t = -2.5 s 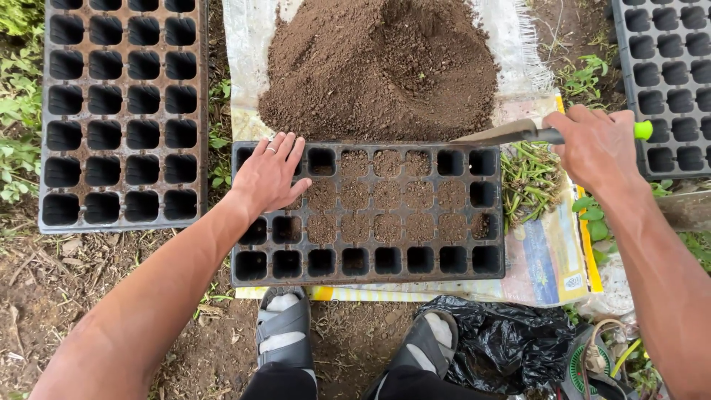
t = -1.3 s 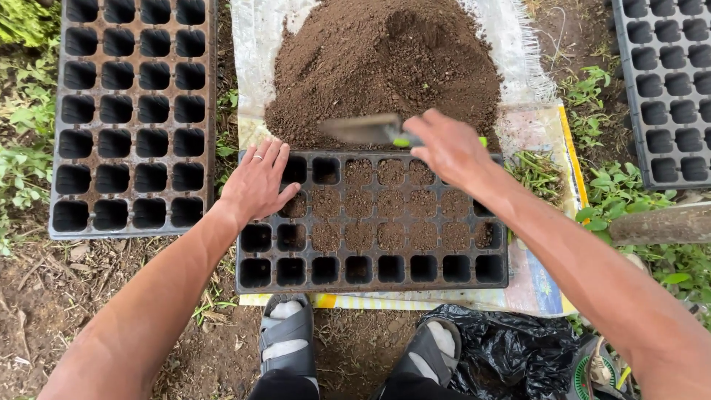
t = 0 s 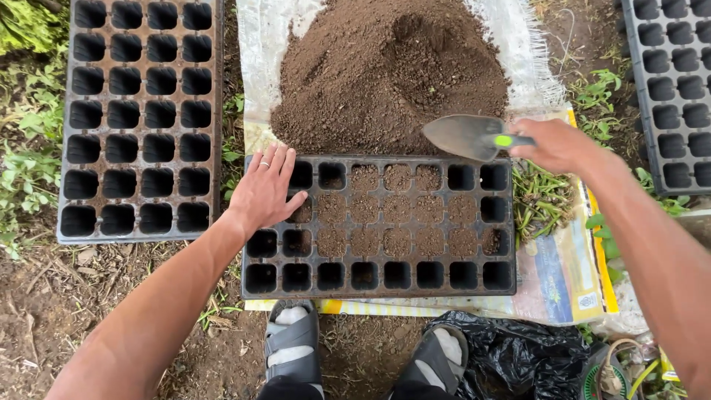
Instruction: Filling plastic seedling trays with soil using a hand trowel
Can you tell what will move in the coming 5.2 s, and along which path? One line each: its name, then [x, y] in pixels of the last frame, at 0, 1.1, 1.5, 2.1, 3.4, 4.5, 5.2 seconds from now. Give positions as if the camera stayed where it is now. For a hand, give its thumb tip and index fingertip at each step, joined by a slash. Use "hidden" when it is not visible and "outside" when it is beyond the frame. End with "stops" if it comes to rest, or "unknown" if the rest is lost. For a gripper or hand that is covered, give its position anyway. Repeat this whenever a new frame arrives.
hand trowel with gray and green handle: [484, 139] [400, 105] [422, 109] [432, 142] [333, 171] [358, 185] [329, 202]
left hand: [308, 194]/[292, 150] [310, 194]/[291, 151] [309, 196]/[290, 153] [306, 193]/[287, 148] [245, 215]/[247, 167] [243, 206]/[249, 165] [234, 197]/[248, 164]
right hand: [513, 154]/[513, 151] [409, 123]/[415, 115] [440, 129]/[444, 120] [454, 161]/[457, 145] [358, 185]/[351, 169] [381, 213]/[377, 192] [357, 234]/[351, 211]

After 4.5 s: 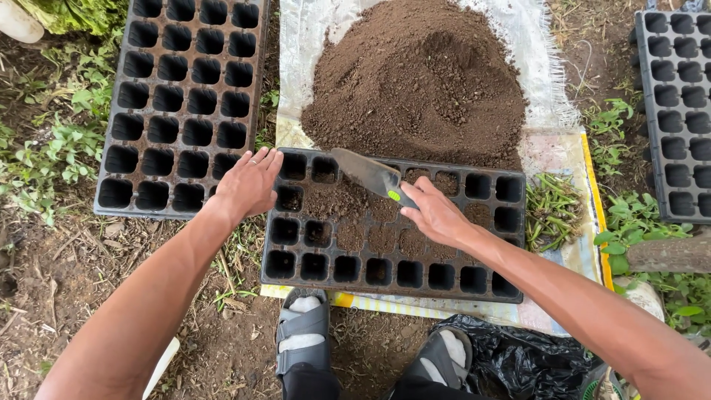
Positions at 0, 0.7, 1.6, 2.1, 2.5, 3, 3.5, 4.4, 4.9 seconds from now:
hand trowel with gray and green handle: [383, 183] [354, 197] [359, 181] [347, 180] [355, 177] [368, 189] [385, 203] [378, 248] [374, 243]
left hand: [271, 194]/[281, 156] [264, 184]/[280, 155] [264, 180]/[280, 156] [261, 179]/[279, 156] [259, 178]/[279, 158] [262, 180]/[279, 157] [264, 182]/[281, 158] stops
right hand: [404, 211]/[400, 192] [378, 229]/[374, 208] [381, 209]/[375, 188] [375, 202]/[367, 184] [381, 198]/[373, 181] [394, 214]/[383, 191] [407, 230]/[402, 208] [409, 265]/[391, 244] [402, 263]/[398, 243]

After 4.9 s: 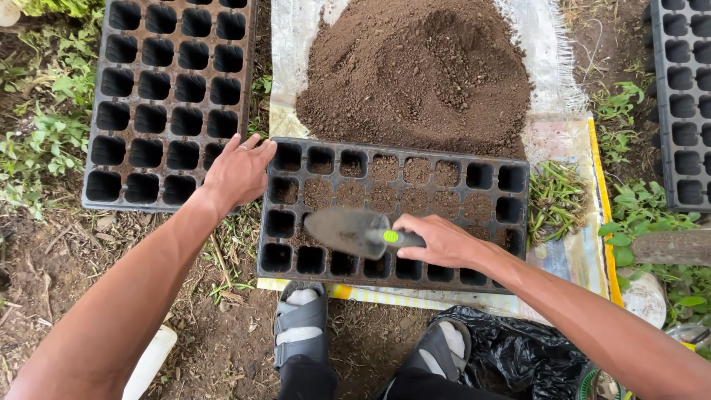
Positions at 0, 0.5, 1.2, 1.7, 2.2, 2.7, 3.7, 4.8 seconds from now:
hand trowel with gray and green handle: [371, 236] [366, 254] [327, 259] [341, 245] [490, 117] [558, 116] [456, 89] [410, 152]
left hand: [260, 175]/[273, 147] [259, 174]/[273, 147] [261, 170]/[275, 146] [261, 171]/[275, 146] [275, 180]/[276, 143] [274, 181]/[274, 142] [272, 184]/[272, 146] [394, 157]/[394, 151]
right hand: [400, 256]/[396, 236] [394, 262]/[379, 248] [354, 269]/[353, 269] [366, 255]/[363, 253] [503, 142]/[506, 141] [562, 146]/[574, 134] [463, 115]/[472, 105] [434, 182]/[435, 158]

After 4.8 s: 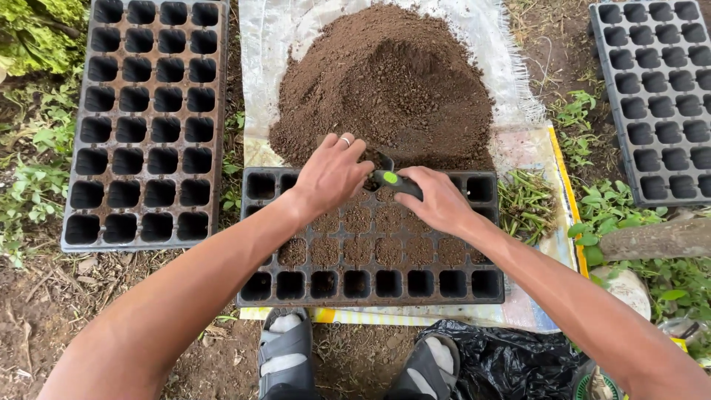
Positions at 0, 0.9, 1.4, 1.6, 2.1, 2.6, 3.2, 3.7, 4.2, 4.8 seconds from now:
hand trowel with gray and green handle: [374, 171] [365, 185] [368, 190] [365, 193] stops
left hand: [360, 177]/[360, 171] [354, 187]/[360, 188] [201, 248]/[200, 253] [265, 234]/[259, 233] [360, 175]/[351, 160] [358, 166]/[359, 163] [362, 168]/[360, 164] [364, 166]/[364, 169] stops
right hand: [399, 197]/[400, 174] [387, 209]/[386, 186] [393, 213]/[392, 192] [390, 217]/[389, 196] [386, 218]/[382, 194] stops

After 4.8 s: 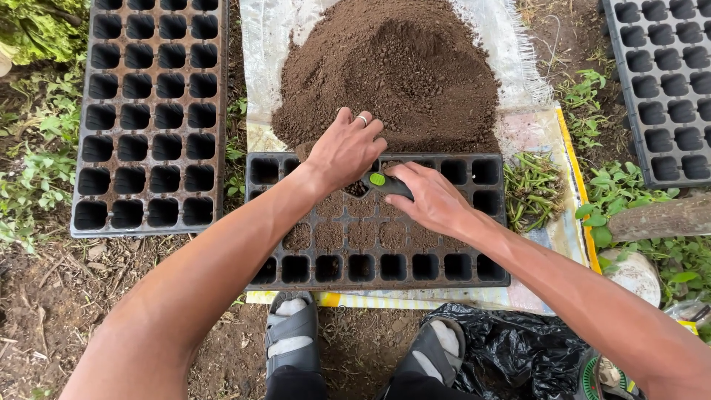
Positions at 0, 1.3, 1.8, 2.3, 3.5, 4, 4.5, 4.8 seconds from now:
hand trowel with gray and green handle: [364, 174] [368, 175] [366, 177] [364, 179] [372, 177] [379, 176] [339, 175] [344, 164]
left hand: [367, 152]/[370, 150] [362, 145]/[364, 148] [362, 143]/[361, 149] [364, 148]/[364, 149] [301, 142]/[294, 142] [145, 311]/[159, 279] [206, 283]/[204, 282] [220, 271]/[219, 267]
right hand: [389, 198]/[385, 177] [392, 196]/[388, 174] [391, 200]/[386, 177] [391, 201]/[387, 180] [399, 200]/[395, 179] [408, 195]/[404, 181] [373, 191]/[361, 179] [375, 181]/[363, 169]

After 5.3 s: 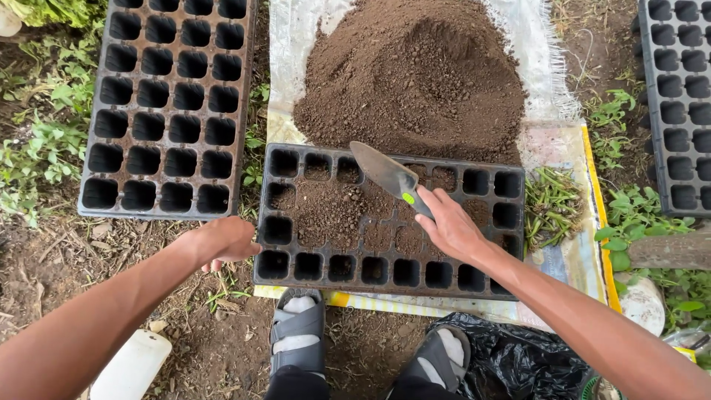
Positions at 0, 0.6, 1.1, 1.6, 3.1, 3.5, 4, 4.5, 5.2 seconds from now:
hand trowel with gray and green handle: [401, 186] [365, 202] [351, 225] [362, 241] [380, 236] [378, 245] [387, 210] [376, 235] [383, 243]
left hand: [258, 250]/[239, 251] [268, 236]/[249, 238] [262, 238]/[248, 241] [258, 238]/[247, 240] [260, 244]/[246, 243] [261, 245]/[247, 239] [259, 244]/[247, 238] [262, 236]/[252, 231] [258, 238]/[251, 235]
right hand: [419, 218]/[418, 194] [386, 239]/[381, 211] [383, 254]/[368, 227] [399, 259]/[379, 240] [410, 263]/[396, 237] [411, 269]/[392, 245] [414, 238]/[402, 212] [407, 257]/[389, 232] [415, 261]/[405, 244]

